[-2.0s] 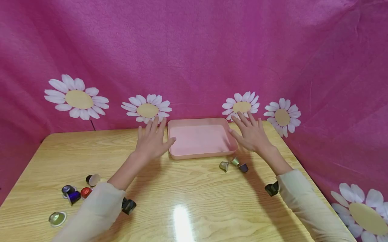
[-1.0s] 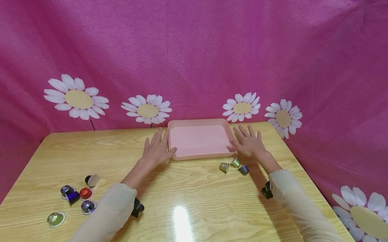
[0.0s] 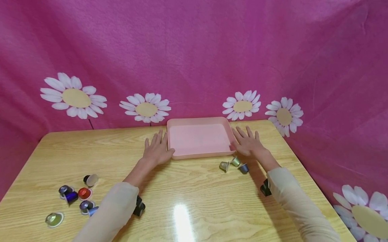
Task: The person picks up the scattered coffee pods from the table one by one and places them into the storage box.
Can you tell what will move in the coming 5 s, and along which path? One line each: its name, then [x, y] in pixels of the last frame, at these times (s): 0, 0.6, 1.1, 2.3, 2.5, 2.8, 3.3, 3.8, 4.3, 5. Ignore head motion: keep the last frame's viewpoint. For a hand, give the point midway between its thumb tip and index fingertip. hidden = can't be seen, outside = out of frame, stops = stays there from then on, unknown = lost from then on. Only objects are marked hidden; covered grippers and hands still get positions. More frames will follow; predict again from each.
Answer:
pink rectangular tray: [201, 138] [201, 137] [199, 136] [183, 143] [181, 145] [178, 150] [174, 158] [172, 167] [172, 171] [173, 175]
right hand: [233, 134] [234, 132] [233, 132] [222, 137] [220, 139] [220, 143] [216, 152] [214, 160] unknown

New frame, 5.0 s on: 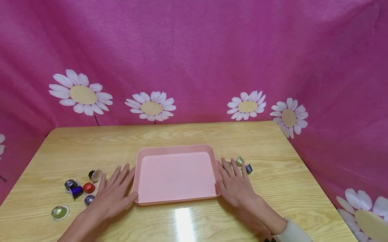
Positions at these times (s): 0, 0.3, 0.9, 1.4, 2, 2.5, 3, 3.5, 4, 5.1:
olive green coffee pod: [59, 212] [59, 212] [59, 212] [59, 212] [59, 212] [59, 212] [59, 212] [61, 211] [60, 211] [107, 170]

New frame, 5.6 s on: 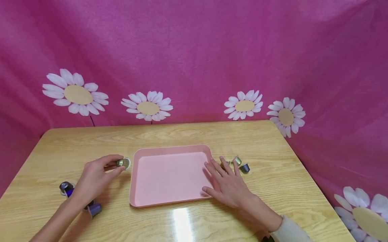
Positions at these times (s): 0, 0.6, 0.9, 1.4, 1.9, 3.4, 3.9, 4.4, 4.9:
olive green coffee pod: [124, 163] [139, 159] [144, 159] [149, 159] stops
left hand: [130, 161] [145, 157] [150, 156] [156, 155] [157, 157] [155, 155] [137, 152] [104, 159] [77, 167]

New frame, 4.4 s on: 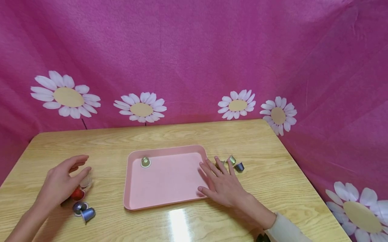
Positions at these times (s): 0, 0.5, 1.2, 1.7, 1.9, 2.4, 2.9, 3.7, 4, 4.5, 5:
dark slate-blue coffee pod: [57, 192] [57, 192] [57, 192] [57, 192] [58, 191] [58, 190] [58, 190] [69, 174] [86, 166] [112, 159] [134, 156]
left hand: [97, 162] [68, 171] [64, 181] [65, 183] [66, 183] [66, 182] [66, 183] [79, 169] [96, 162] [121, 155] [143, 155]

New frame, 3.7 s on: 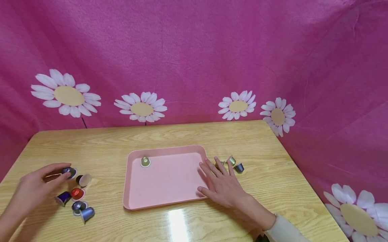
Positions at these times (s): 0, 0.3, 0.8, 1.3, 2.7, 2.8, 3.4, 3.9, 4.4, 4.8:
dark slate-blue coffee pod: [69, 173] [86, 165] [112, 158] [135, 156] [155, 157] [155, 157] [156, 158] stops
left hand: [79, 168] [95, 161] [121, 155] [143, 155] [163, 155] stops

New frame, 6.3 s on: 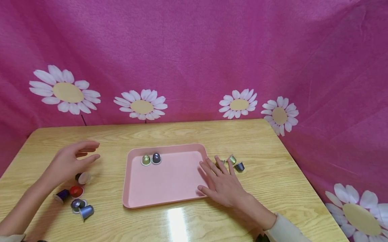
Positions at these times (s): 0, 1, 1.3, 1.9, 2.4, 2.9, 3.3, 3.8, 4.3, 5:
shiny purple coffee pod: [62, 196] [62, 196] [62, 196] [62, 194] [60, 194] [56, 180] [75, 167] [113, 156] [142, 157] [163, 159]
left hand: [106, 150] [72, 178] [73, 184] [72, 188] [69, 189] [65, 176] [85, 165] [121, 155] [150, 157] [169, 159]

